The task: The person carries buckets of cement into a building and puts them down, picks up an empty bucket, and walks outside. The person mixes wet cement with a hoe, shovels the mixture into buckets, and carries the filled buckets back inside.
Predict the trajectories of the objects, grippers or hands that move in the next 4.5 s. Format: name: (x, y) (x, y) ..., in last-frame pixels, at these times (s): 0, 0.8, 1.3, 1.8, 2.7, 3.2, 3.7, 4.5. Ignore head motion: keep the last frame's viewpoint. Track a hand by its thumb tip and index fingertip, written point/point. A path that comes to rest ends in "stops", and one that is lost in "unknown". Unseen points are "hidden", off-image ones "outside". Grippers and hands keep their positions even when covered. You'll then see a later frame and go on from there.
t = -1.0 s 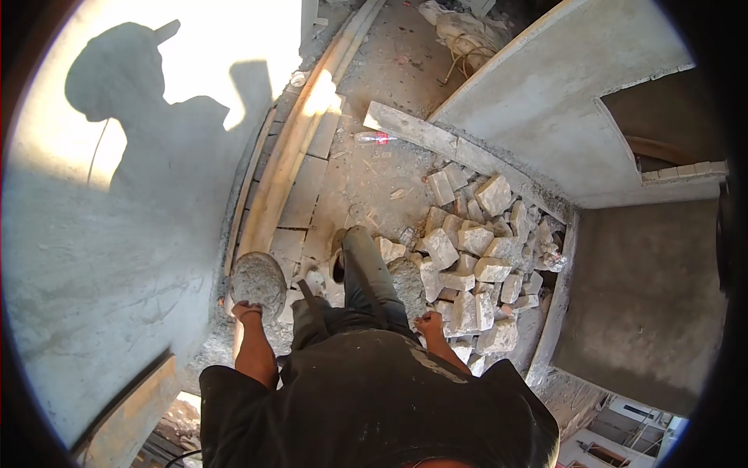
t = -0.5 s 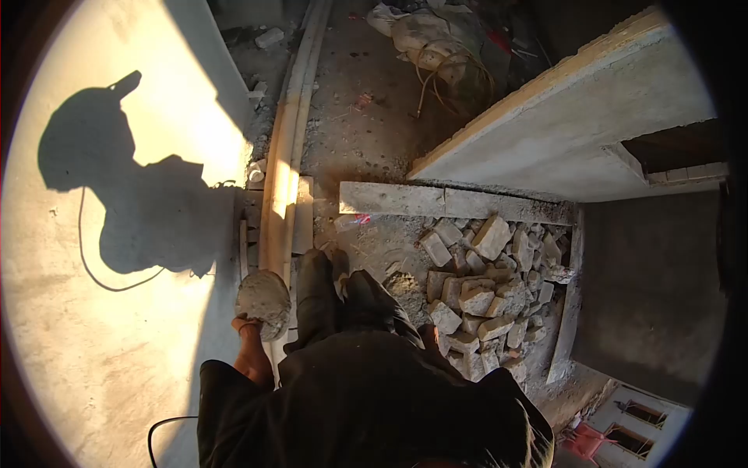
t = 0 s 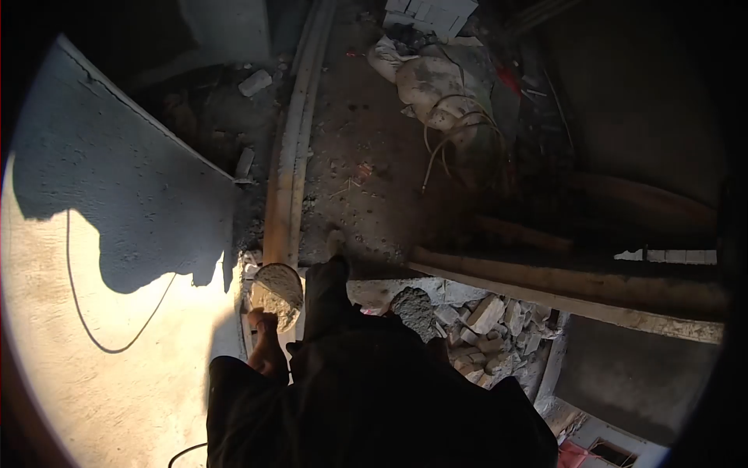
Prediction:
bucket of smooth wet cement: (277, 294) (254, 142) (209, 111) (129, 111) (70, 152) (65, 163) stops
cement bucket with yellow handle: (413, 311) (373, 78) (284, 20) (158, 23) (70, 107) (66, 138) (66, 139) (63, 129)
left hand: (268, 315)/(261, 313) (240, 175)/(242, 176) (213, 149)/(219, 148) (151, 138)/(153, 138) (86, 165)/(87, 164) (79, 171)/(79, 170) (81, 167)/(80, 167) (72, 150)/(74, 152)
right hand: (423, 345)/(426, 349) (403, 125)/(407, 125) (337, 50)/(340, 48) (217, 22)/(217, 20) (96, 91)/(96, 89) (86, 125)/(86, 124) (84, 123)/(86, 121) (75, 112)/(79, 111)

